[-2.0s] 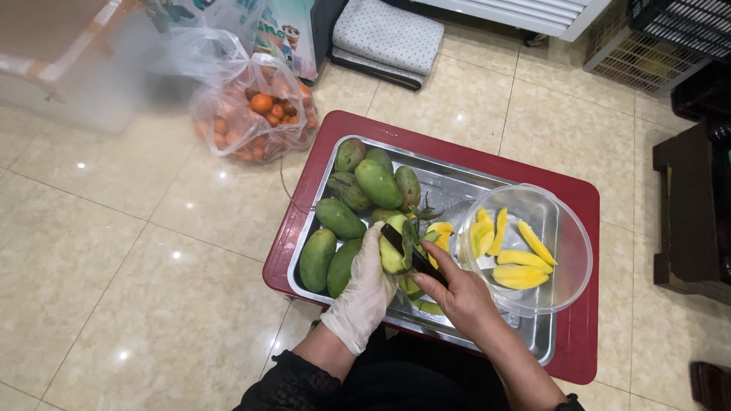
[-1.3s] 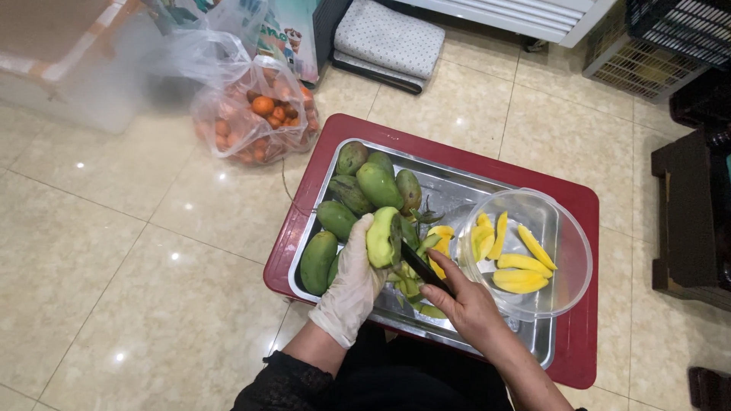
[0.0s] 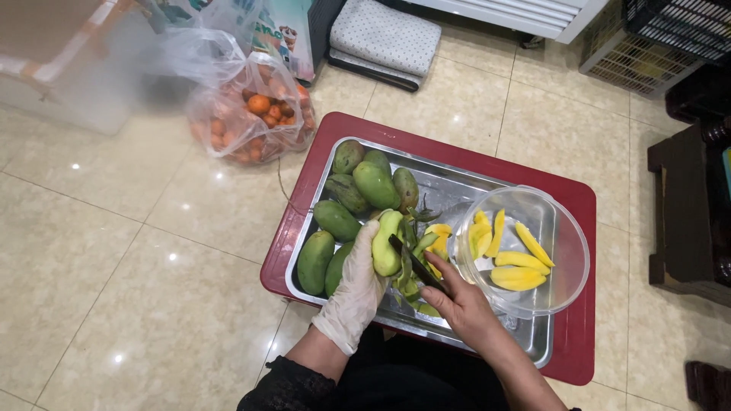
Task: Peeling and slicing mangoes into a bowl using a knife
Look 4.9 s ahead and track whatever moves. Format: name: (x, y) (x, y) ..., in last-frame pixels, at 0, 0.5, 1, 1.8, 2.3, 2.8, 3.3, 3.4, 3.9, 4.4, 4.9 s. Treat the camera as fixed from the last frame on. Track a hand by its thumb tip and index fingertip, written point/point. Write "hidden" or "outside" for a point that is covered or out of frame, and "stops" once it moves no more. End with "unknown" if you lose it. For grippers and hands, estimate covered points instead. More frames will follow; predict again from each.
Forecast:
partly peeled green mango: (388, 243) (396, 253) (403, 262) (392, 241) (390, 236) (391, 237) (390, 235) (393, 235) (398, 246) (394, 237) (393, 234)
dark-bladed knife: (435, 282) (435, 266) (454, 278) (446, 287) (428, 291) (430, 283) (434, 277) (435, 274) (439, 270) (443, 275) (441, 276)
left hand: (373, 222)/(387, 211) (390, 225)/(398, 219) (394, 231)/(406, 237) (374, 222)/(389, 217) (372, 214)/(393, 219) (370, 218)/(389, 221) (372, 216)/(389, 215) (376, 217)/(390, 216) (392, 222)/(399, 224) (387, 215)/(395, 210) (387, 214)/(391, 202)
right hand: (424, 288)/(427, 254) (422, 264)/(425, 233) (438, 242)/(436, 219) (422, 273)/(423, 238) (415, 302)/(423, 257) (415, 292)/(429, 248) (421, 284)/(428, 243) (422, 280)/(428, 241) (421, 273)/(425, 235) (432, 271)/(433, 235) (426, 279)/(431, 241)

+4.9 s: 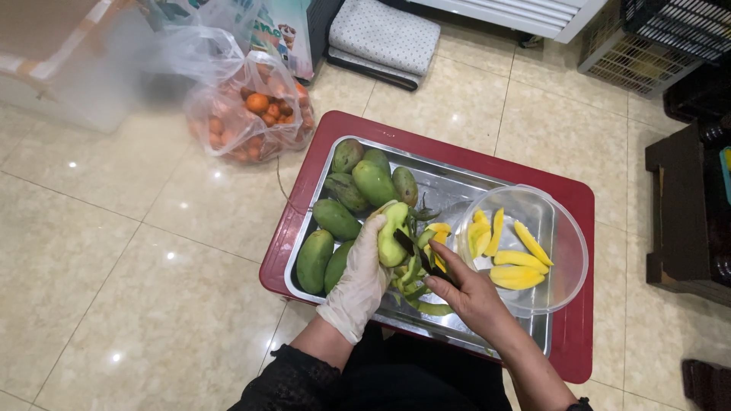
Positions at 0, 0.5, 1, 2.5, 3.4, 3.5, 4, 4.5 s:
partly peeled green mango: (393, 234) (400, 248) (410, 255) (393, 236) (406, 249) (406, 250) (402, 248) (396, 236)
dark-bladed knife: (441, 276) (440, 260) (462, 278) (464, 298) (433, 267) (434, 267) (471, 274) (447, 296)
left hand: (387, 214)/(391, 202) (400, 225)/(401, 218) (406, 226)/(418, 234) (379, 220)/(388, 210) (404, 222)/(412, 221) (403, 220)/(411, 219) (395, 223)/(400, 231) (376, 219)/(390, 207)
right hand: (425, 279)/(431, 241) (422, 259)/(428, 225) (437, 251)/(440, 225) (444, 283)/(437, 240) (415, 271)/(417, 239) (415, 272)/(417, 242) (472, 244)/(455, 245) (432, 292)/(441, 245)

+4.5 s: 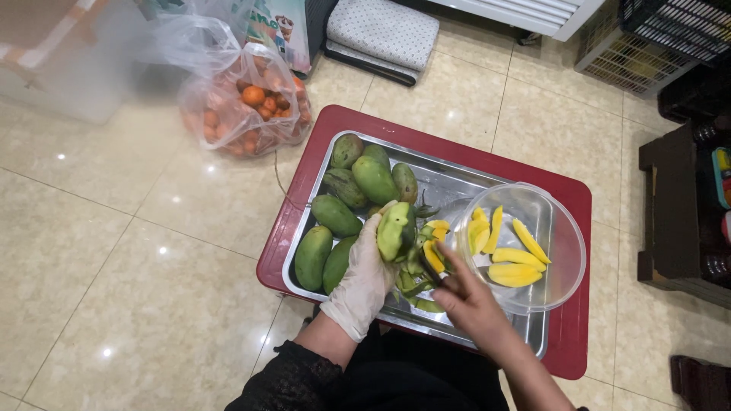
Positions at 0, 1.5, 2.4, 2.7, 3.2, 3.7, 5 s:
partly peeled green mango: (396, 232) (398, 233) (411, 222) (415, 225) (412, 229) (408, 228) (409, 237)
dark-bladed knife: (448, 292) (440, 266) (446, 252) (451, 245) (460, 243) (458, 259) (474, 272)
left hand: (377, 215)/(391, 203) (396, 206)/(396, 215) (404, 198)/(407, 189) (413, 203)/(416, 194) (405, 203)/(411, 206) (403, 209)/(405, 211) (405, 220)/(410, 220)
right hand: (433, 289)/(442, 241) (427, 273)/(433, 230) (429, 255)/(437, 221) (435, 246)/(443, 214) (437, 243)/(446, 216) (445, 261)/(446, 226) (466, 249)/(460, 217)

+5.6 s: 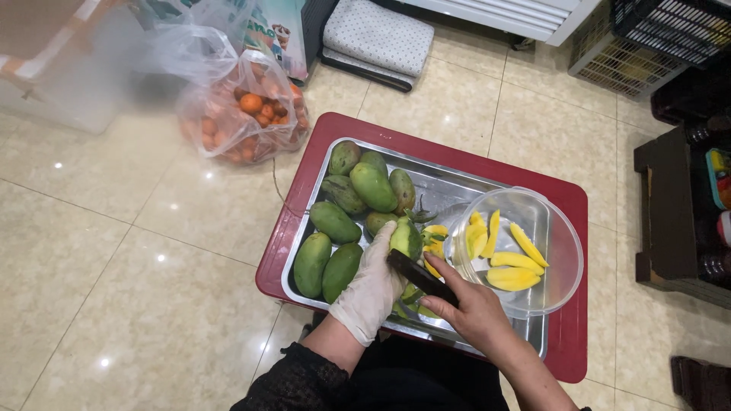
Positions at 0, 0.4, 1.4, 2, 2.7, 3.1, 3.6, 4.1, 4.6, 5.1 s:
partly peeled green mango: (405, 241) (409, 243) (412, 245) (414, 246) (419, 249) (416, 252) (416, 254) (417, 255) (411, 262) (392, 279)
dark-bladed knife: (440, 290) (439, 276) (442, 265) (447, 265) (448, 260) (450, 262) (451, 264) (456, 272) (455, 276) (441, 287)
left hand: (391, 222)/(403, 221) (396, 224)/(408, 224) (414, 216)/(411, 227) (417, 221)/(419, 219) (419, 230)/(419, 226) (425, 224)/(428, 226) (421, 223)/(421, 231) (418, 229)/(424, 236) (413, 240)/(426, 248) (393, 255)/(411, 264)
right hand: (423, 300)/(429, 256) (422, 286)/(428, 244) (424, 270)/(424, 242) (433, 269)/(433, 234) (440, 265)/(439, 233) (441, 264)/(438, 232) (442, 256)/(436, 229) (444, 249)/(438, 228) (446, 248)/(434, 234) (437, 255)/(423, 266)

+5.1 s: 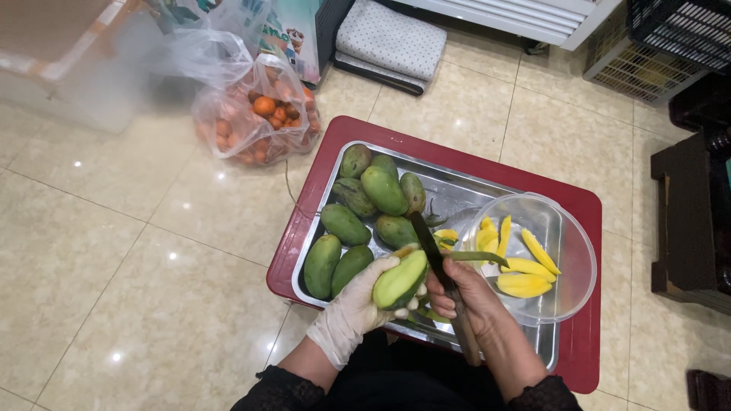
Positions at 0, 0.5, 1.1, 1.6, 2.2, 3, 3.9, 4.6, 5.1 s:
partly peeled green mango: (400, 280) (376, 277) (375, 271) (376, 262) (374, 267) (375, 269) (379, 266) stops
dark-bladed knife: (449, 289) (444, 309) (455, 329) (458, 331) (464, 320) (463, 322) (466, 321) (464, 315) (459, 318)
left hand: (401, 256)/(419, 265) (370, 259)/(395, 264) (371, 251)/(382, 254) (366, 242)/(381, 240) (364, 246)/(383, 254) (364, 248)/(382, 255) (369, 245)/(388, 254) stops
right hand: (446, 257)/(431, 268) (436, 273)/(430, 290) (448, 328)/(433, 306) (446, 343)/(440, 322) (446, 336)/(452, 302) (445, 339)/(450, 312) (447, 337)/(453, 304) (472, 306)/(449, 303) (455, 315)/(450, 294)

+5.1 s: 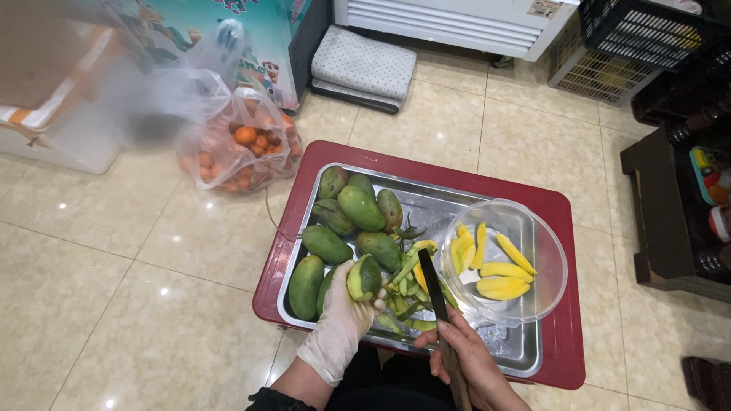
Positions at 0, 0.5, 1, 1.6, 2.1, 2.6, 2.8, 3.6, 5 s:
partly peeled green mango: (364, 279) (363, 280) (363, 280) (362, 281) (363, 281) (363, 283) (363, 283) (363, 283) (392, 286)
dark-bladed knife: (443, 325) (442, 326) (442, 329) (441, 329) (442, 330) (442, 331) (442, 330) (442, 331) (426, 332)
left hand: (354, 259)/(373, 268) (353, 261)/(371, 267) (352, 262)/(370, 268) (353, 262)/(371, 268) (353, 262)/(371, 270) (352, 264)/(369, 269) (352, 263)/(370, 270) (353, 265)/(371, 270) (394, 262)/(405, 263)
right hand: (439, 323)/(433, 303) (436, 329)/(432, 309) (435, 336)/(433, 310) (433, 335)/(432, 309) (435, 336)/(434, 309) (434, 337)/(433, 309) (435, 337)/(432, 309) (434, 338)/(433, 309) (408, 343)/(409, 288)

